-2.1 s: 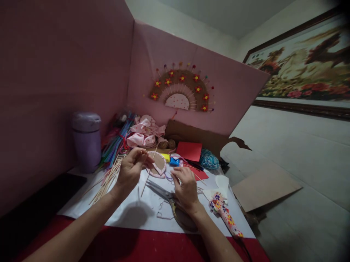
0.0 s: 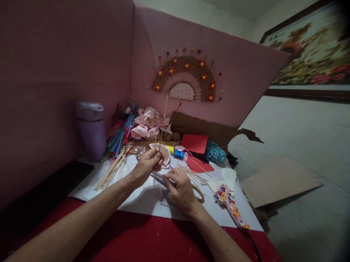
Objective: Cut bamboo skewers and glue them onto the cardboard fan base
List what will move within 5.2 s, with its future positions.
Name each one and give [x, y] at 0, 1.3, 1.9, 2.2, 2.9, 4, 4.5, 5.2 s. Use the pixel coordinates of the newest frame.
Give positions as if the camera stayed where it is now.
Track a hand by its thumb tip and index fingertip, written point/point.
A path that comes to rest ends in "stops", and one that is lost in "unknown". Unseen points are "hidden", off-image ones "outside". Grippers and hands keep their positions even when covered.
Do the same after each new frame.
gold-handled scissors: [178, 186] [178, 186] [178, 186] [178, 186] [178, 186] [177, 195] [176, 188] [167, 174]
shortened bamboo skewer: [155, 156] [164, 164] [163, 165] [163, 163] [164, 164] [161, 166] [153, 161] hidden
long bamboo skewer: [162, 135] [170, 146] [170, 147] [168, 148] [169, 148] [167, 151] [158, 143] [139, 173]
left hand: [164, 152]/[163, 158] [169, 169]/[169, 173] [166, 167]/[167, 173] [167, 163]/[170, 164] [170, 160]/[170, 165] [168, 159]/[167, 171] [162, 152]/[160, 163] [155, 158]/[149, 167]
right hand: [166, 178]/[162, 180] [159, 186]/[158, 189] [158, 181]/[158, 187] [157, 184]/[157, 189] [158, 182]/[158, 188] [181, 189]/[179, 190] [185, 196]/[180, 186] [176, 191]/[168, 185]

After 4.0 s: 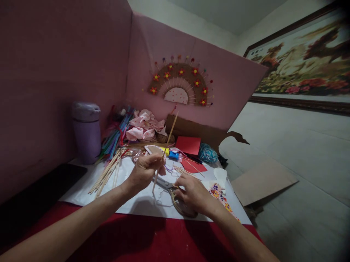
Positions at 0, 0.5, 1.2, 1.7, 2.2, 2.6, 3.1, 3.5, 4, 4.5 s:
gold-handled scissors: [175, 193] [173, 186] [166, 165] [166, 165] [166, 168] [167, 170] [162, 172] [164, 174] [165, 177] [168, 180]
shortened bamboo skewer: [160, 166] [152, 162] hidden hidden hidden hidden hidden hidden hidden hidden
long bamboo skewer: [165, 151] [156, 143] [137, 174] [144, 173] [146, 175] [149, 171] stops
left hand: [166, 159]/[165, 171] [160, 152]/[158, 163] [153, 159]/[147, 167] [156, 165]/[153, 173] [157, 167]/[153, 175] [158, 168]/[154, 177] [156, 166]/[151, 176] [157, 164]/[153, 175] [158, 165]/[153, 176] [158, 168]/[155, 175]
right hand: [178, 189]/[176, 190] [182, 196]/[176, 186] [175, 188]/[166, 185] [174, 187]/[164, 182] [171, 187]/[164, 185] [167, 190]/[165, 184] [160, 195]/[162, 187] [164, 195]/[165, 187] [161, 201]/[166, 192] [161, 198]/[167, 193]

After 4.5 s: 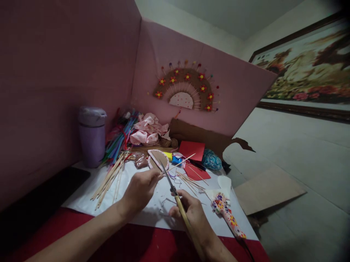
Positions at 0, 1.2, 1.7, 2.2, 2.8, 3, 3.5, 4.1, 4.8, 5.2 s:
gold-handled scissors: [177, 196] [177, 204] [177, 205] [178, 203] [177, 203] [178, 204] [191, 190] [184, 181] [194, 186] [194, 186]
long bamboo skewer: [154, 178] [152, 184] [154, 182] [155, 180] [155, 179] [153, 182] [146, 180] [150, 180] [152, 182] [145, 186]
left hand: [163, 176]/[159, 183] [163, 179]/[157, 185] [162, 178]/[155, 186] [161, 179]/[156, 187] [162, 177]/[156, 187] [163, 179]/[156, 185] [159, 167]/[153, 173] [161, 171]/[156, 178] [161, 183]/[158, 188] [160, 183]/[155, 190]
right hand: [166, 209]/[171, 202] [168, 223]/[172, 211] [168, 222]/[171, 210] [167, 220]/[171, 207] [166, 219]/[170, 207] [169, 223]/[172, 211] [186, 200]/[188, 194] [189, 185]/[186, 178] [172, 181]/[168, 175] [167, 182]/[168, 185]

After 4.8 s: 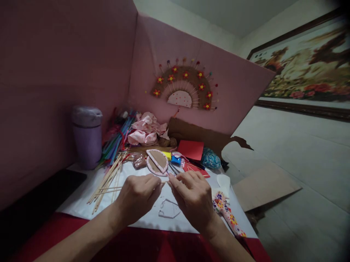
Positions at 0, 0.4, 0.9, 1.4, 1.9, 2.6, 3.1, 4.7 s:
long bamboo skewer: [150, 184] [144, 188] [136, 190] [125, 164] [109, 168] hidden hidden hidden
left hand: [160, 185]/[157, 190] [159, 184]/[154, 192] [161, 171]/[157, 179] [141, 151]/[139, 152] [124, 150]/[122, 154] [152, 151]/[154, 153] [163, 146]/[164, 147] unknown
right hand: [171, 183]/[168, 176] [166, 183]/[168, 187] [185, 168]/[181, 170] [168, 181]/[165, 179] [166, 187]/[164, 189] [153, 203]/[153, 204] [152, 202]/[153, 202] [179, 147]/[173, 155]

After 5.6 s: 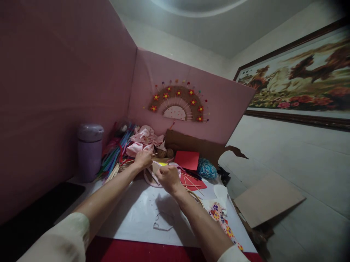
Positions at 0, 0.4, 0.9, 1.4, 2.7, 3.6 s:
short bamboo skewer piece: hidden hidden hidden hidden [154, 190] [164, 202]
left hand: [149, 160]/[151, 157] [150, 159]/[150, 157] [192, 168]/[187, 168] [182, 222]/[177, 219] [174, 168]/[168, 177] [160, 158]/[158, 154]
right hand: [159, 170]/[159, 178] [194, 154]/[197, 164] [200, 155]/[187, 164] [209, 171]/[210, 179] [166, 186]/[166, 183] [164, 189]/[162, 197]

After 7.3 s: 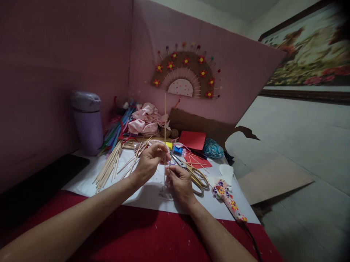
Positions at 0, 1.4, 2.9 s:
short bamboo skewer piece: [165, 178] [167, 172] [167, 168]
long bamboo skewer: [165, 140] [177, 141] [175, 138]
left hand: [169, 152]/[167, 152] [170, 165]/[171, 166] [175, 152]/[175, 157]
right hand: [167, 168]/[166, 172] [166, 175]/[163, 178] [166, 174]/[162, 180]

